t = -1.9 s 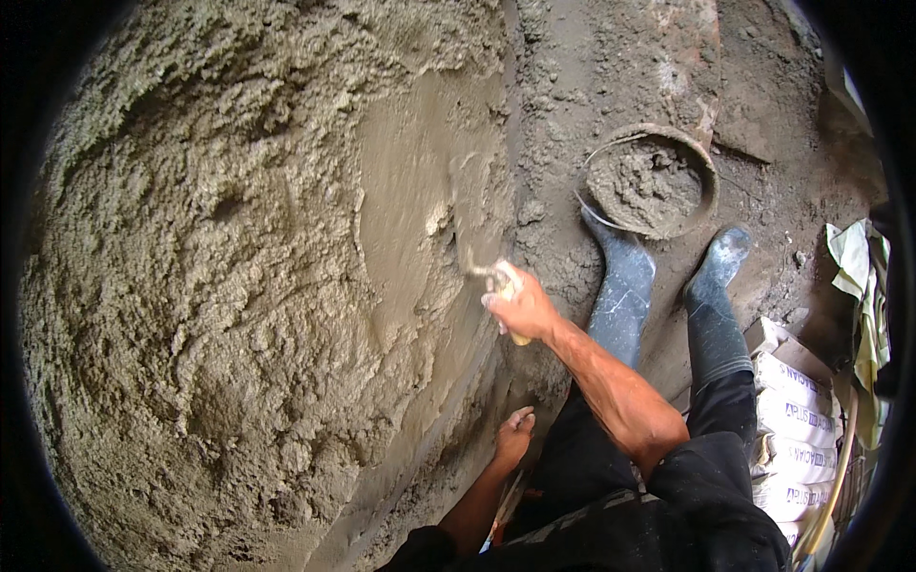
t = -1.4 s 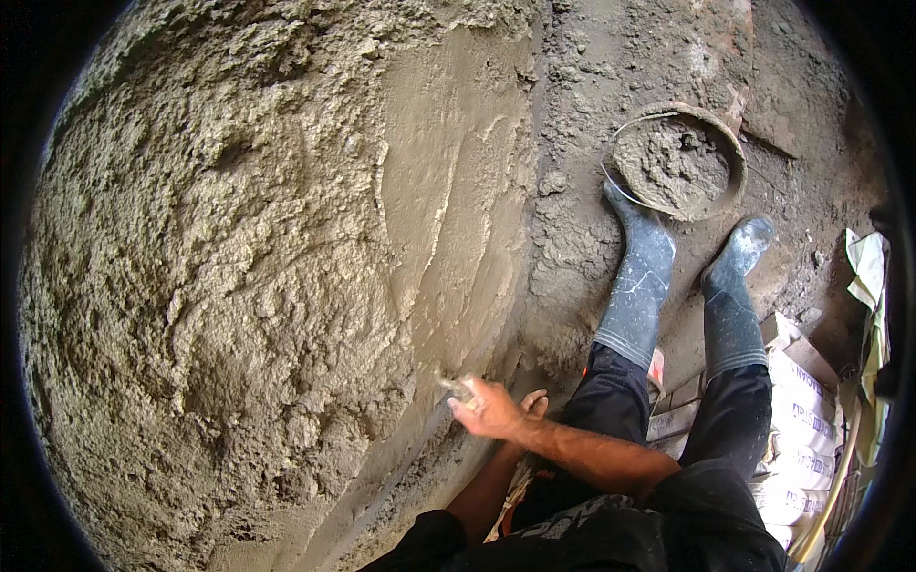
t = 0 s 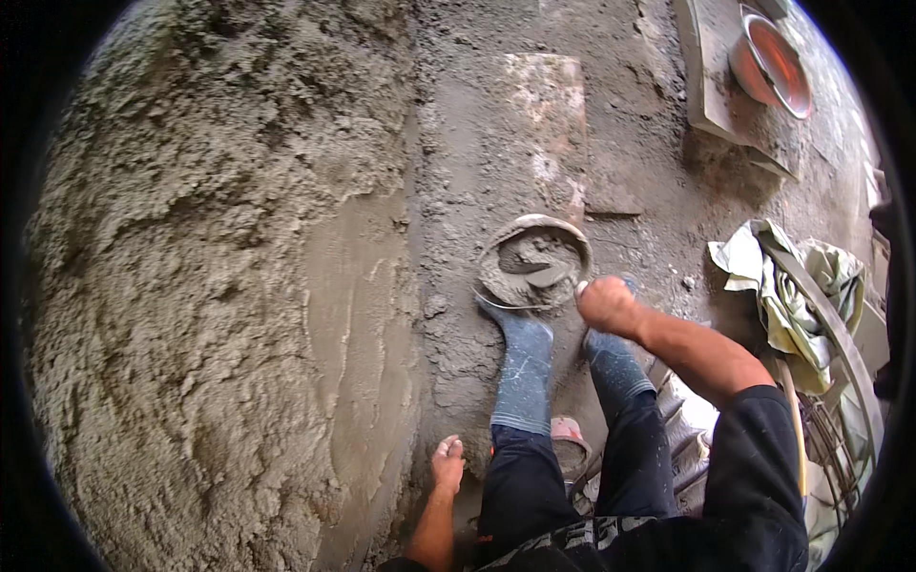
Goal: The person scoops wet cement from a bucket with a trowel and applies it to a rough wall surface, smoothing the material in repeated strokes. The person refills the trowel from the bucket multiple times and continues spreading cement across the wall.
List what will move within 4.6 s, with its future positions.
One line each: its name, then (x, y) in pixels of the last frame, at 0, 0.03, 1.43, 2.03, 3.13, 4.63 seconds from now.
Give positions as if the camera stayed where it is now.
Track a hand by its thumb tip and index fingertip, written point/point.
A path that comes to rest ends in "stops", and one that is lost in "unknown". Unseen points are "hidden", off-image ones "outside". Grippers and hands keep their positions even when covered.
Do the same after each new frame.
masonry trowel: (558, 276) (562, 271) (468, 161) (573, 258) (562, 301) (551, 293)
cement-coated mortar bucket: (534, 263) (534, 263) (534, 263) (534, 263) (553, 269) (587, 267)
left hand: (460, 445)/(459, 441) (460, 443)/(459, 438) (442, 403)/(440, 394) (455, 304)/(446, 298) (494, 273)/(492, 286) (515, 287)/(507, 282)
right hand: (585, 311)/(585, 308) (597, 306)/(597, 301) (430, 206)/(446, 194) (580, 306)/(582, 290) (575, 338)/(581, 330) (544, 325)/(548, 316)

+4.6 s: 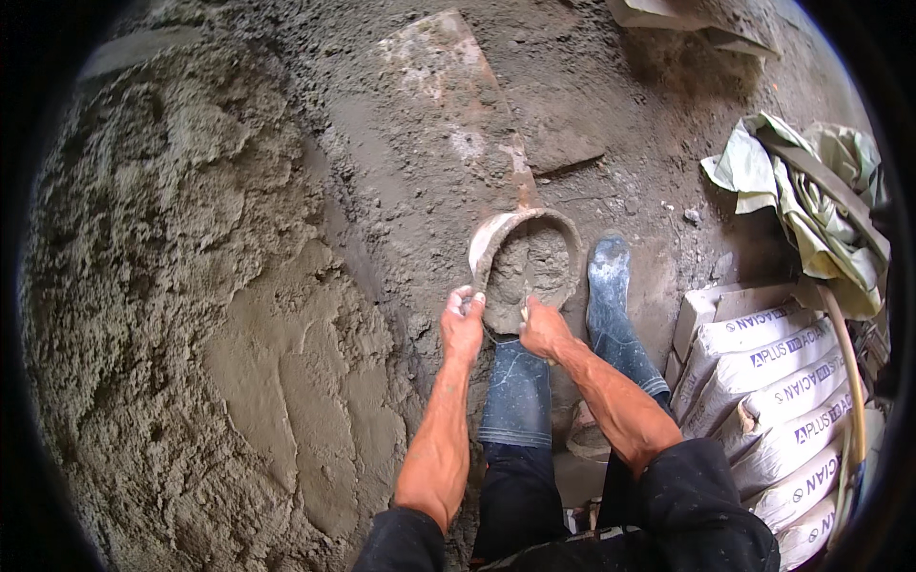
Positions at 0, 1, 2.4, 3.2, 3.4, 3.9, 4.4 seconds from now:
masonry trowel: (527, 286) (331, 280) (508, 313) (430, 220) (245, 119) (525, 283) (544, 277)
cement-coated mortar bucket: (525, 269) (453, 300) (537, 269) (466, 277) (466, 277) (466, 277) (521, 276)
left hand: (479, 296)/(472, 291) (448, 379)/(440, 364) (473, 303)/(462, 292) (440, 424)/(434, 413) (427, 423)/(423, 412) (424, 297)/(412, 286) (486, 289)/(470, 281)
right hand: (527, 326)/(531, 312) (307, 356)/(321, 337) (507, 347)/(517, 325) (427, 321)/(434, 293) (221, 218)/(242, 188) (541, 352)/(552, 334) (579, 320)/(580, 305)

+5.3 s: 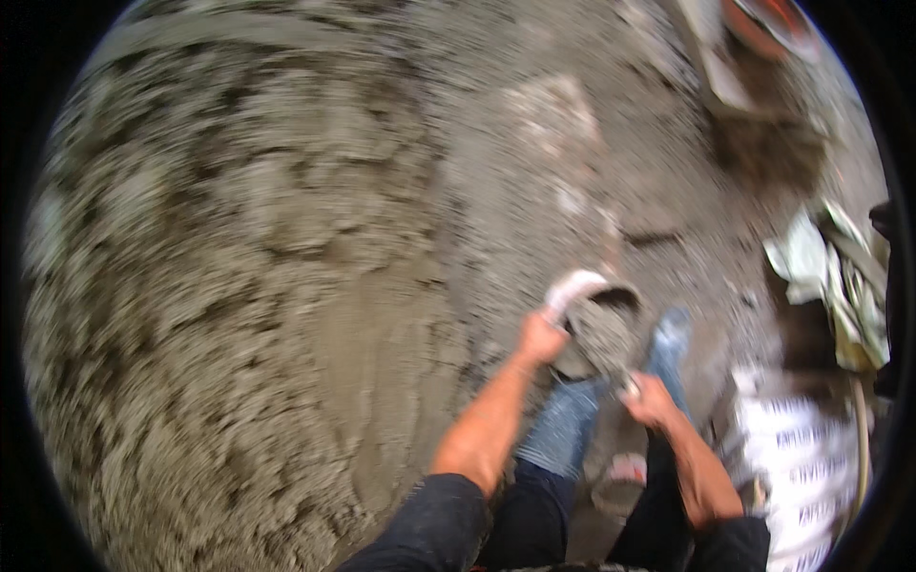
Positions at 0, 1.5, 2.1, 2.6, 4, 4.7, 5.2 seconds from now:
masonry trowel: (613, 357) (766, 108) hidden hidden (224, 35) (295, 18) outside
cement-coated mortar bucket: (594, 320) hidden hidden hidden hidden outside outside
left hand: (561, 335)/(556, 320) (350, 408)/(342, 334) unknown
right hand: (622, 397)/(626, 387) (880, 363)/(873, 317) unknown

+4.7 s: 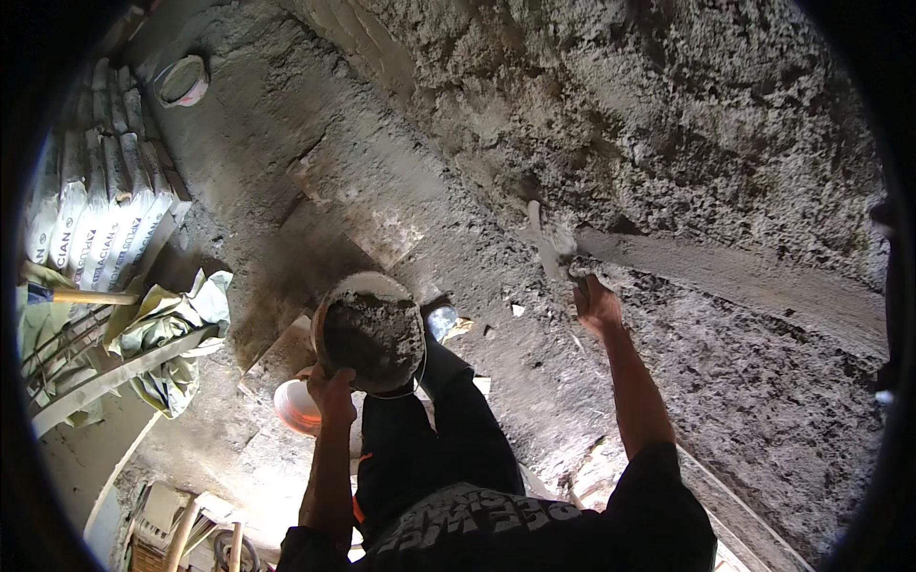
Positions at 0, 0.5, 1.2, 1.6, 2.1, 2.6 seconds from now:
masonry trowel: (554, 255) (521, 286) (496, 325) (464, 364) (459, 349) (612, 238)
cement-coated mortar bucket: (368, 333) (340, 330) (387, 363) (445, 351) (415, 341) (345, 367)
left hand: (348, 372)/(342, 359) (327, 371)/(318, 354) (382, 388)/(375, 384) (428, 399)/(415, 382) (402, 383)/(393, 372) (331, 407)/(322, 399)
right hand: (578, 289)/(584, 285) (549, 322)/(553, 321) (542, 343)/(544, 330) (498, 389)/(495, 373) (488, 381)/(495, 361) (636, 306)/(633, 305)

